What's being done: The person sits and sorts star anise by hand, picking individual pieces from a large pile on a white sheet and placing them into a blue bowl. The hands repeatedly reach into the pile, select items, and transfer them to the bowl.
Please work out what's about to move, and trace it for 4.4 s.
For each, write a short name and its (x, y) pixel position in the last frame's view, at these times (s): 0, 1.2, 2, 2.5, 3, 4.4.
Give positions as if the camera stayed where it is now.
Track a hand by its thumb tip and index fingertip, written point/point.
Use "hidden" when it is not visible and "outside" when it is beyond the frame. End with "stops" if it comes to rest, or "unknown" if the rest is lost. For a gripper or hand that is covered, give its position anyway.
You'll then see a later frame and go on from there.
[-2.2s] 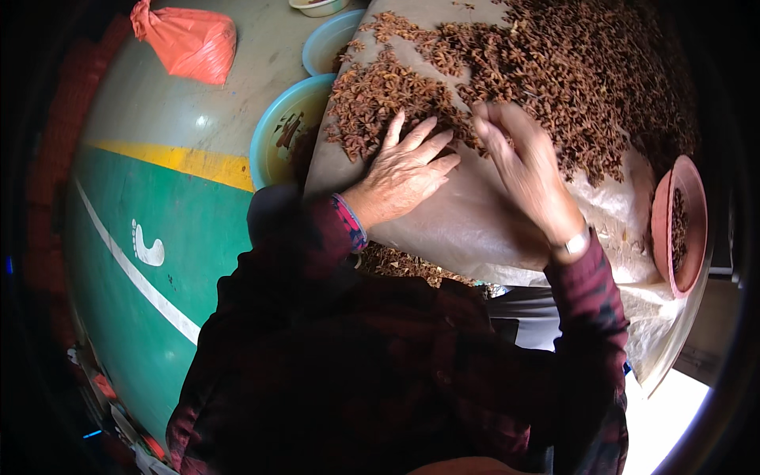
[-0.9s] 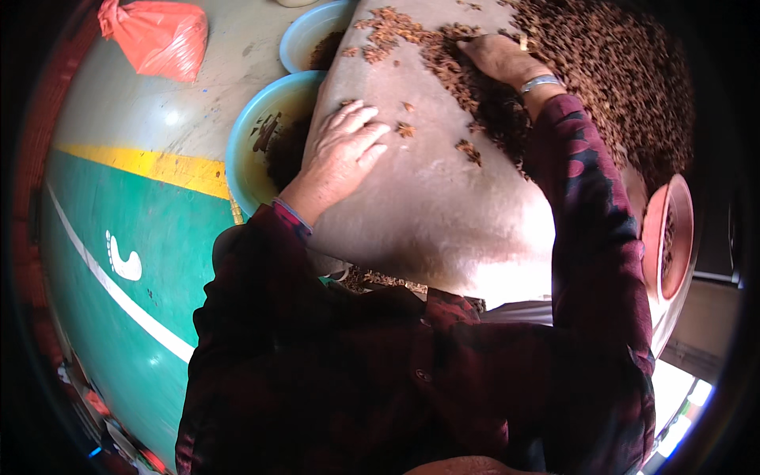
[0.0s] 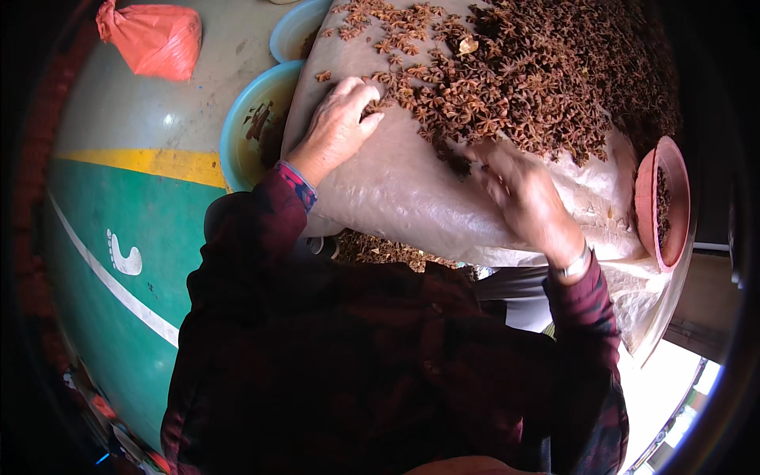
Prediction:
left hand: (378, 112)/(374, 96) (420, 145)/(419, 141) (393, 113)/(414, 115) (377, 50)/(372, 47) (392, 57)/(380, 46) (364, 100)/(362, 93)
right hand: (481, 175)/(472, 155) (422, 134)/(417, 128) (428, 61)/(427, 32) (438, 61)/(439, 17) (505, 84)/(475, 61) (485, 142)/(484, 133)

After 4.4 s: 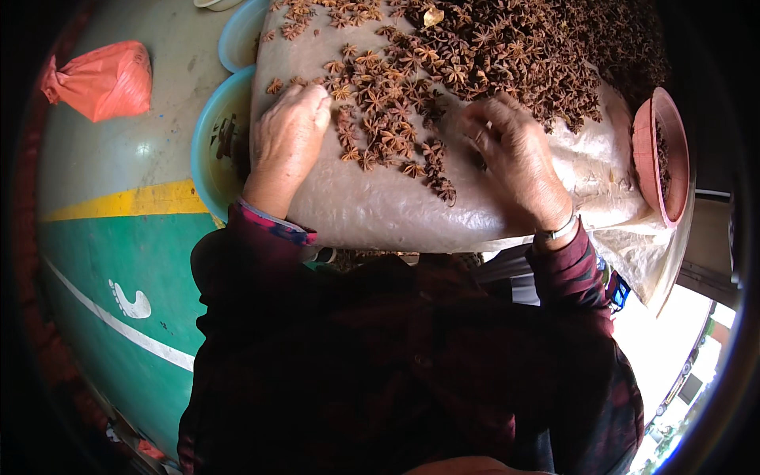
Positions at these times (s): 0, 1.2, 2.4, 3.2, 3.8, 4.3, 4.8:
star anise pod with stem: hidden (442, 215) (446, 166) hidden hidden hidden hidden
star anise pod: hidden hidden hidden hidden hidden (443, 176) (422, 167)
left hand: (326, 102)/(321, 94) (435, 201)/(433, 225) (454, 181)/(443, 169) (435, 152)/(451, 132) (325, 86)/(334, 77) (334, 118)/(349, 101) (419, 181)/(420, 162)
right hand: (469, 125)/(467, 116) (465, 207)/(471, 210) (454, 175)/(454, 176) (471, 158)/(476, 156) (457, 212)/(465, 206) (447, 189)/(455, 188) (419, 180)/(423, 178)

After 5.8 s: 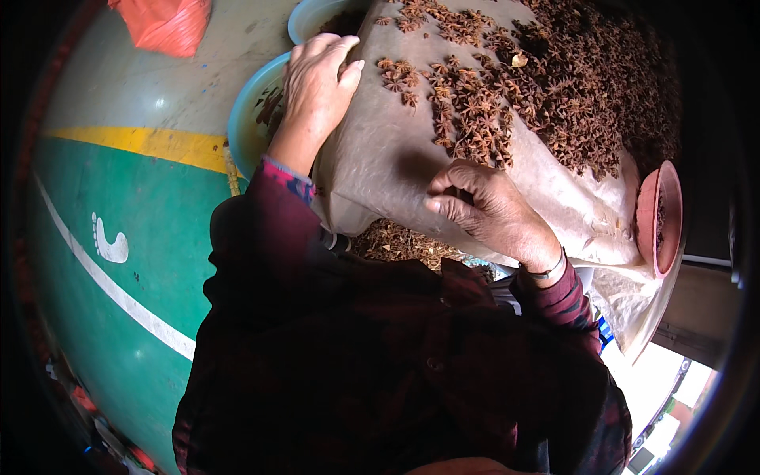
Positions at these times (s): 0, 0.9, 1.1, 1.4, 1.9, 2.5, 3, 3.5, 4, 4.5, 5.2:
handful of star anise pods: hidden (426, 81) (427, 84) (424, 84) (419, 79) (394, 50) (351, 65) (431, 121) hidden hidden hidden
left hand: (365, 60)/(363, 39) (421, 88)/(429, 68) (419, 92)/(427, 73) (418, 93)/(425, 73) (412, 88)/(418, 66) (390, 52)/(396, 42) (335, 44)/(354, 49) (438, 132)/(436, 112) (465, 158)/(460, 177) (420, 103)/(424, 85) (467, 108)/(465, 106)
right hand: (431, 210)/(437, 200) (437, 87)/(438, 92) (439, 89)/(443, 90) (434, 92)/(440, 93) (429, 85)/(436, 84) (402, 173)/(402, 170) (423, 115)/(438, 113) (446, 138)/(452, 131) (525, 191)/(526, 189) (443, 102)/(450, 99) (482, 115)/(481, 112)

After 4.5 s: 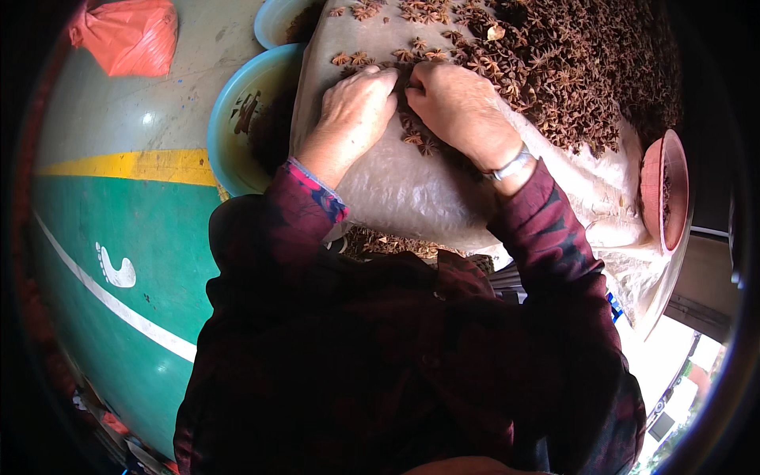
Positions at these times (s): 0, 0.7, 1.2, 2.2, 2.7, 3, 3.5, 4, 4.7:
handful of star anise pods: hidden hidden hidden hidden (386, 109) (404, 129) (333, 106) hidden hidden
left hand: (389, 95)/(393, 74) (435, 98)/(433, 96) (429, 152)/(441, 149) (359, 79)/(368, 96) (420, 109)/(417, 96) (439, 132)/(439, 135) (331, 66)/(347, 60) (390, 88)/(404, 82) (424, 137)/(434, 122)
right hand: (413, 91)/(421, 86) (453, 103)/(454, 99) (489, 167)/(487, 164) (465, 133)/(448, 120) (424, 102)/(419, 105) (452, 147)/(446, 146) (437, 159)/(430, 141) (428, 95)/(426, 99) (470, 172)/(471, 165)

